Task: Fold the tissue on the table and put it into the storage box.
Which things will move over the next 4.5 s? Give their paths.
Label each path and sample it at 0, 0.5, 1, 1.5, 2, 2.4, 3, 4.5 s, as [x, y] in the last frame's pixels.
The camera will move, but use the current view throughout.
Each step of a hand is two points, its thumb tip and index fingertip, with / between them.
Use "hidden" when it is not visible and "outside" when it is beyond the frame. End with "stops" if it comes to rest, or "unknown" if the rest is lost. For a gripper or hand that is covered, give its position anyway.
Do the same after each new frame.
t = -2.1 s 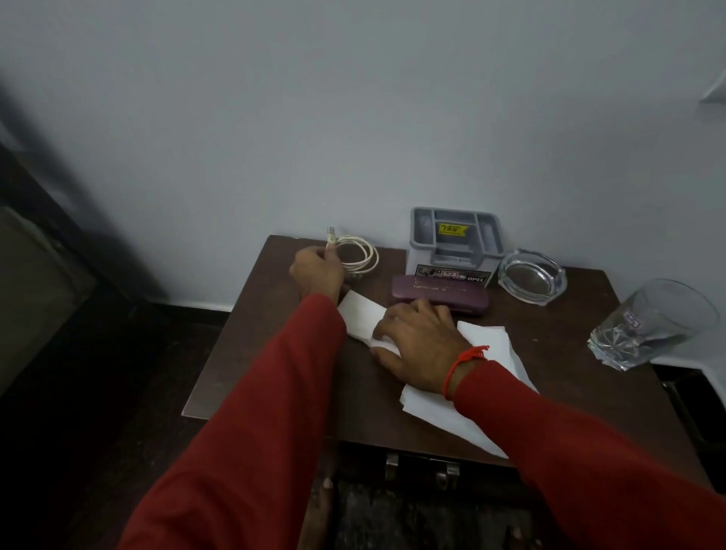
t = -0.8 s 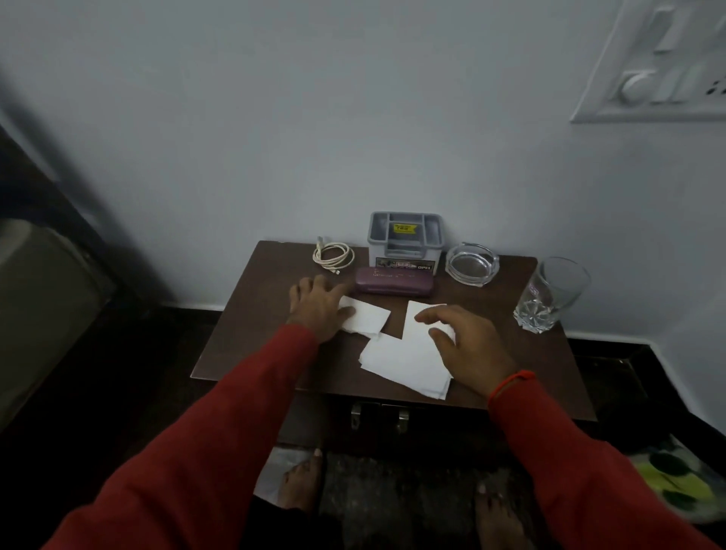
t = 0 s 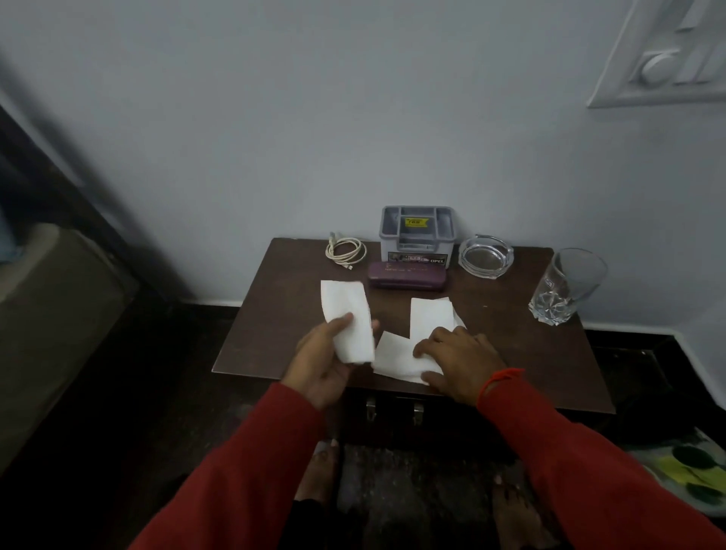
cream-white folded tissue: [348, 321] [346, 320] [355, 323] [350, 311] [361, 320] [355, 318] [347, 303] [355, 302]
white folded tissue: [432, 319] [409, 305] [394, 325] [396, 313] [383, 282] [400, 303] [408, 300] [443, 284]
white folded tissue: [402, 358] [402, 358] [402, 358] [431, 342] [401, 307] [415, 252] [379, 318] [407, 308]
left hand: [356, 322]/[360, 318] [352, 323]/[353, 309] [356, 309]/[361, 304] [349, 301]/[355, 294] [359, 304]/[363, 292] [384, 314]/[371, 306] [373, 302]/[378, 297] [354, 288]/[373, 286]
right hand: [420, 369]/[413, 348] [414, 314]/[414, 309] [405, 317]/[398, 306] [429, 331]/[433, 304] [405, 288]/[422, 254] [427, 261]/[448, 223] [389, 304]/[412, 282] [417, 291]/[425, 279]

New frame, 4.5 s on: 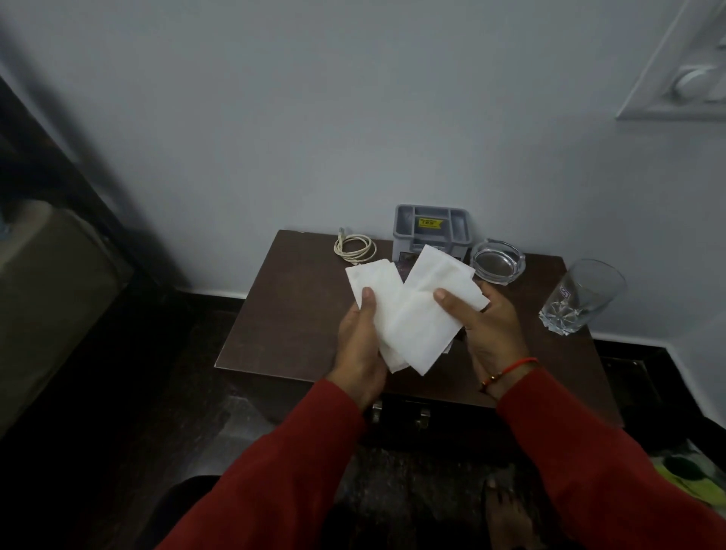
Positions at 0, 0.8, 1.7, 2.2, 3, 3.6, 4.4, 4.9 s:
cream-white folded tissue: [377, 304] [395, 315] [381, 319] [380, 307] [394, 316] [405, 317] [413, 325] [412, 325]
white folded tissue: [463, 289] [457, 306] [448, 332] [443, 346] [490, 227] [470, 217] [462, 221] [472, 220]
white folded tissue: [425, 312] [430, 349] [431, 304] [417, 321] hidden hidden hidden hidden
left hand: [372, 288]/[389, 287] [424, 312]/[425, 324] [380, 300]/[382, 294] [404, 298]/[402, 296] [382, 282]/[400, 289] [396, 283]/[411, 292] [409, 289]/[419, 305] [410, 291]/[421, 306]
right hand: [437, 295]/[445, 283] [425, 298]/[440, 274] [448, 282]/[448, 273] [435, 296]/[443, 286] [503, 221]/[512, 207] [484, 205]/[489, 195] [464, 219]/[475, 213] [473, 159]/[512, 180]

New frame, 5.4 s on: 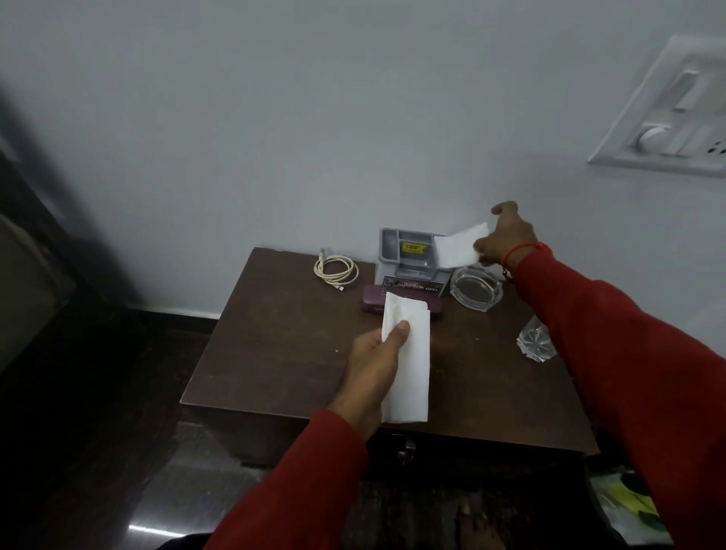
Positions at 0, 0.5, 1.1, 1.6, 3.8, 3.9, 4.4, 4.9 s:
cream-white folded tissue: [407, 358] [407, 355] [405, 332] [443, 292] [420, 232] [419, 226] [407, 228] [416, 217]
white folded tissue: hidden hidden [380, 277] [388, 316] [403, 336] [404, 337] [402, 336] [382, 311]
left hand: [406, 322]/[417, 337] [397, 316]/[416, 328] [372, 294]/[403, 294] [357, 295]/[388, 296] [392, 306]/[409, 317] [394, 307]/[411, 317] [391, 306]/[410, 317] [365, 300]/[381, 292]
right hand: [482, 249]/[493, 219] [456, 237]/[462, 220] [419, 316]/[421, 312] [449, 287]/[435, 281] [444, 216]/[431, 206] [445, 206]/[433, 200] [420, 220]/[406, 210] [390, 309]/[389, 308]

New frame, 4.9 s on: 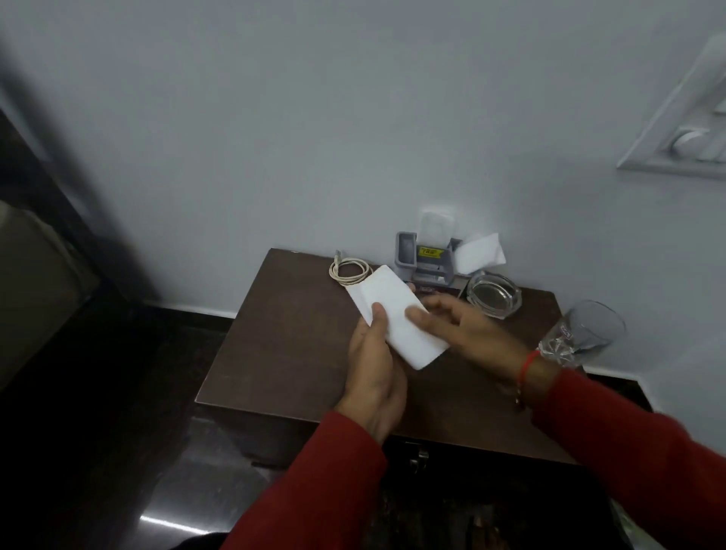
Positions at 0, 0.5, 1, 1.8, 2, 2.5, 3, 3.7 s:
white folded tissue: [399, 316] [456, 226] [426, 231] [423, 241] [419, 243] [413, 237] stops
clear drinking glass: [580, 335] [580, 335] [580, 335] [580, 335] [587, 337] [600, 343] [610, 347] [637, 283]
left hand: [382, 305]/[398, 296] [380, 299]/[395, 297] [382, 294]/[407, 303] [386, 294]/[411, 306] [388, 295]/[412, 307] [387, 294]/[412, 307] [407, 312]/[417, 309] [454, 327]/[446, 315]
right hand: [408, 315]/[406, 314] [461, 238]/[467, 226] [435, 228]/[434, 233] [450, 240]/[450, 229] [433, 229]/[438, 221] [443, 228]/[442, 218] [548, 337]/[563, 290] [549, 278]/[558, 241]

